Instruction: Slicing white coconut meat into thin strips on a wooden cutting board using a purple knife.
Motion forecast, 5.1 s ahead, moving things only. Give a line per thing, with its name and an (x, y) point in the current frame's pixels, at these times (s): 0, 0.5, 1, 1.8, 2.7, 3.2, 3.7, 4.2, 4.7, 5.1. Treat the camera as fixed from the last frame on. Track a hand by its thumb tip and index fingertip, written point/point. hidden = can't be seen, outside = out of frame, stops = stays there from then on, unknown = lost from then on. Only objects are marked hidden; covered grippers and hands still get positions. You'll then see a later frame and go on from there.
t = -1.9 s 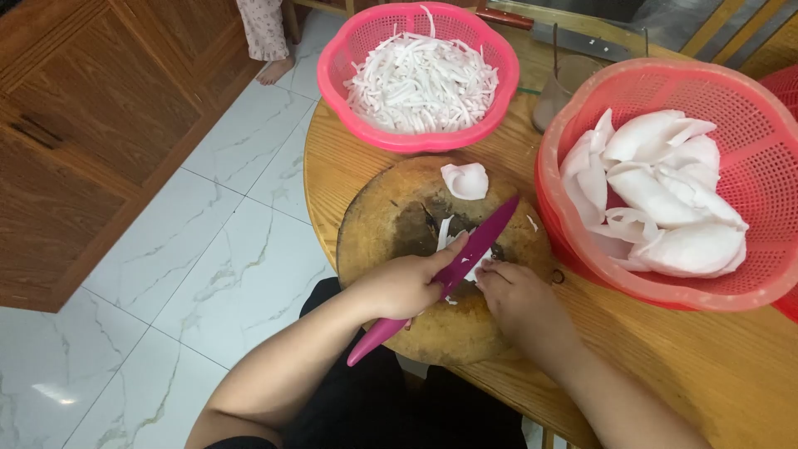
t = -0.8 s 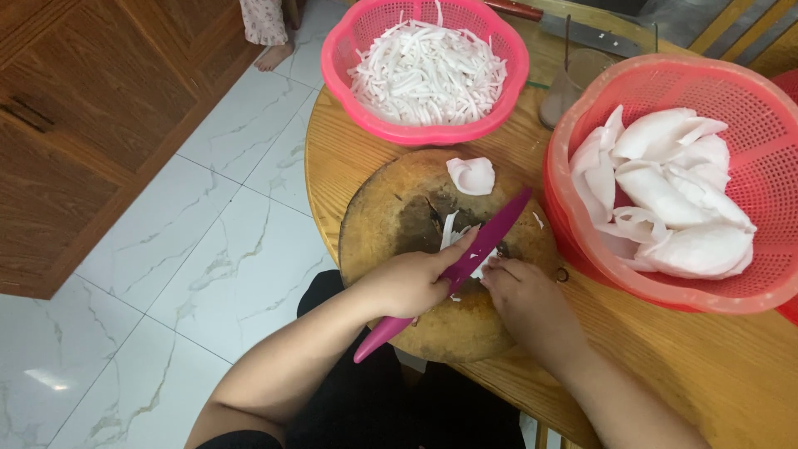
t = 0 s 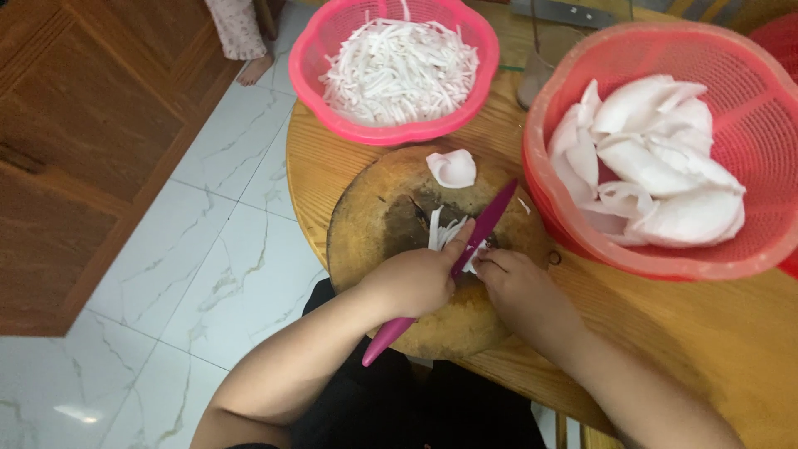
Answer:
left hand: (448, 283)/(465, 227) (441, 279)/(468, 223) (447, 280)/(466, 229) (442, 280)/(467, 230) (453, 288)/(470, 233) (441, 285)/(473, 228) (445, 288)/(478, 231) (442, 284)/(468, 223) (442, 291)/(477, 234) (445, 291)/(483, 236)
right hand: (482, 274)/(479, 268) (499, 304)/(479, 264) (497, 303)/(484, 276) (497, 303)/(482, 275) (499, 303)/(485, 275) stops

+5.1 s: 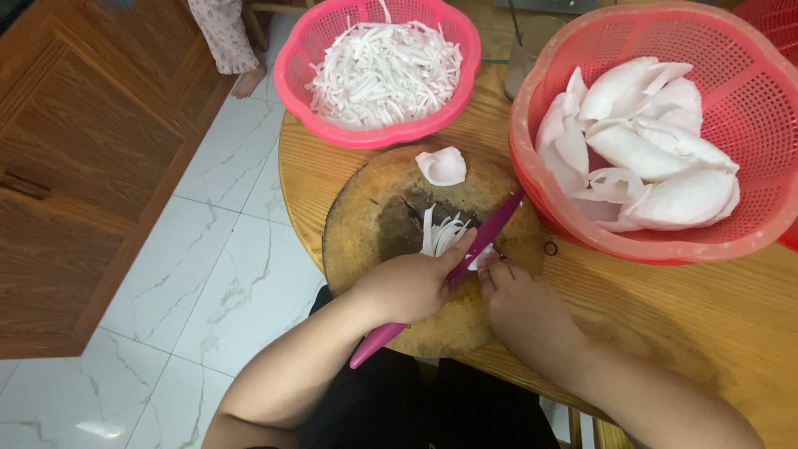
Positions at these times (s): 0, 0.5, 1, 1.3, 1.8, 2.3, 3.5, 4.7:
purple knife: (456, 272) (448, 273) (450, 275) (453, 275) (448, 276) (449, 279) (417, 252) (418, 251)
bunch of coconut strips: (440, 233) (440, 233) (440, 233) (440, 233) (440, 233) (440, 233) (440, 233) (443, 250)
left hand: (439, 287)/(474, 230) (428, 286)/(465, 231) (437, 286)/(471, 231) (439, 287)/(470, 232) (426, 287)/(466, 234) (431, 288)/(470, 239) (413, 275)/(418, 206) (409, 272)/(410, 201)
right hand: (502, 300)/(482, 262) (506, 298)/(485, 260) (508, 299)/(486, 261) (507, 297)/(487, 259) (510, 300)/(491, 261) (504, 297)/(493, 262) (488, 265)/(485, 253) (453, 196)/(444, 192)

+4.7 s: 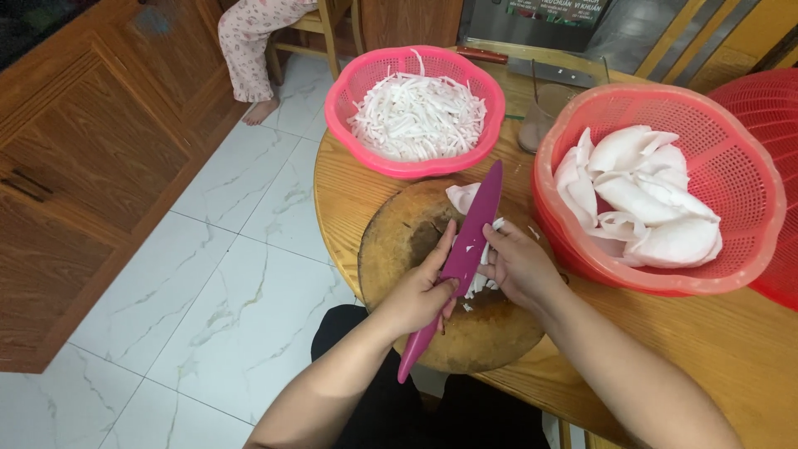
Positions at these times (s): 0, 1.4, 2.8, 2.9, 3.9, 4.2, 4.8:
purple knife: (459, 267) (398, 242) (401, 240) (396, 242) (386, 241) stops
bunch of coconut strips: (484, 267) (454, 280) (459, 261) (456, 241) hidden hidden hidden
single thin coconut strip: hidden hidden hidden (440, 292) (426, 296) (437, 212) hidden
left hand: (450, 285)/(454, 223) (402, 245)/(372, 203) (405, 245)/(378, 201) (402, 244)/(373, 199) (387, 238)/(358, 203) stops
right hand: (484, 224)/(472, 220) (495, 282)/(457, 262) (490, 267)/(462, 259) (496, 246)/(461, 237) (438, 302)/(435, 294) (444, 219)/(454, 219) (450, 213)/(464, 202)

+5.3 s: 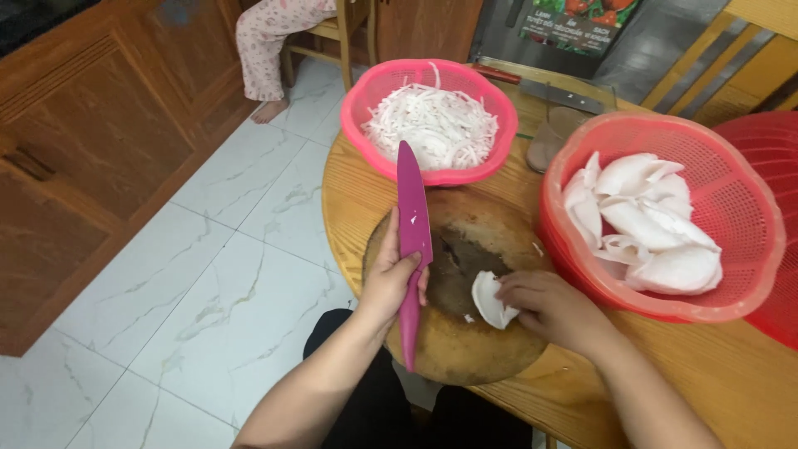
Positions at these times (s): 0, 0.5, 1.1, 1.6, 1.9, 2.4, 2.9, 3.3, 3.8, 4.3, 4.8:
purple knife: (414, 249) (466, 278) (477, 295) (473, 296) (475, 299) (478, 293) (456, 271) (453, 273) (450, 274) (445, 274) (456, 275)
curved coconut piece: (493, 299) (490, 301) (496, 299) (493, 300) (494, 299) (494, 298) (481, 269) stops
left hand: (418, 255)/(397, 207) (458, 299)/(470, 242) (466, 309)/(494, 256) (468, 308)/(491, 257) (469, 307)/(483, 264) (472, 303)/(480, 266) (454, 276)/(461, 237) (450, 278)/(461, 243) (449, 279)/(462, 243) (449, 273)/(460, 241) (453, 281)/(464, 244)
right hand: (521, 312)/(505, 308) (498, 329)/(478, 310) (497, 329)/(478, 311) (495, 325)/(486, 309) (493, 323)/(494, 318) (492, 324)/(498, 321) (476, 294)/(480, 289) stops

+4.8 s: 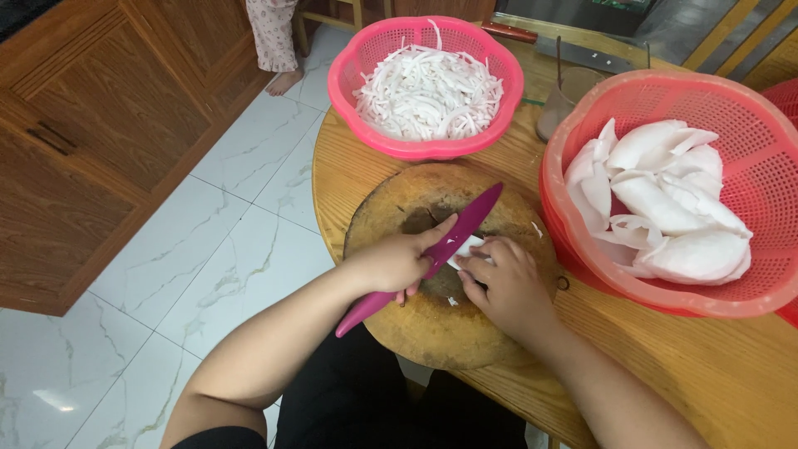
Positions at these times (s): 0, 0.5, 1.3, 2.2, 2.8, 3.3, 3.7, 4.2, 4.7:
purple knife: (434, 256) (445, 254) (435, 257) (438, 253) (442, 254) (445, 254) (453, 252) (446, 254) (446, 255)
left hand: (427, 262)/(446, 222) (439, 261)/(456, 221) (430, 263)/(449, 221) (434, 255)/(447, 211) (436, 259)/(454, 219) (437, 259)/(456, 216) (446, 262)/(463, 221) (440, 259)/(458, 218) (440, 259)/(457, 217)

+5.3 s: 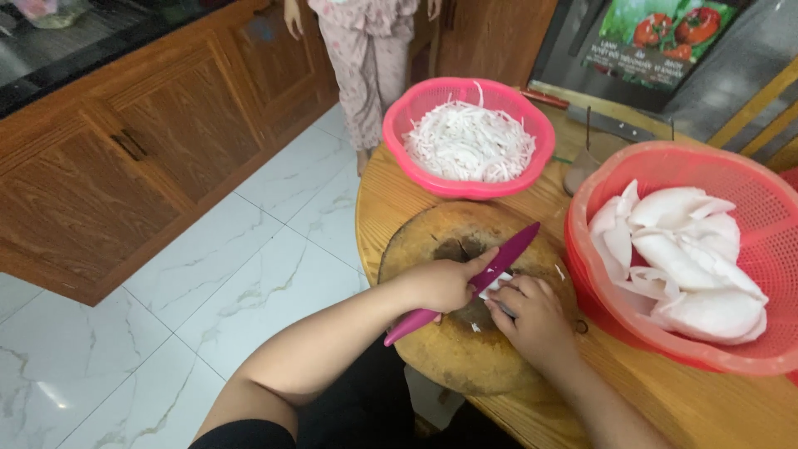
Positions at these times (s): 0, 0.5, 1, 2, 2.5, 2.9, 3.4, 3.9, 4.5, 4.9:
purple knife: (478, 279) (476, 287) (476, 284) (468, 286) (453, 279) (457, 276) (461, 276) (459, 281) (475, 307) (477, 310)
left hand: (470, 288)/(490, 251) (473, 295)/(492, 255) (475, 294)/(496, 255) (471, 296)/(485, 253) (461, 286)/(475, 243) (458, 283)/(466, 238) (463, 286)/(476, 243) (457, 293)/(474, 252) (465, 324)/(492, 281) (455, 332)/(491, 292)
right hand: (488, 304)/(494, 302) (488, 305)/(489, 295) (489, 306)/(493, 299) (493, 303)/(493, 289) (488, 304)/(494, 280) (488, 305)/(496, 282) (487, 304)/(500, 282) (487, 296)/(506, 275) (485, 295)/(508, 280) (486, 299)/(510, 281)

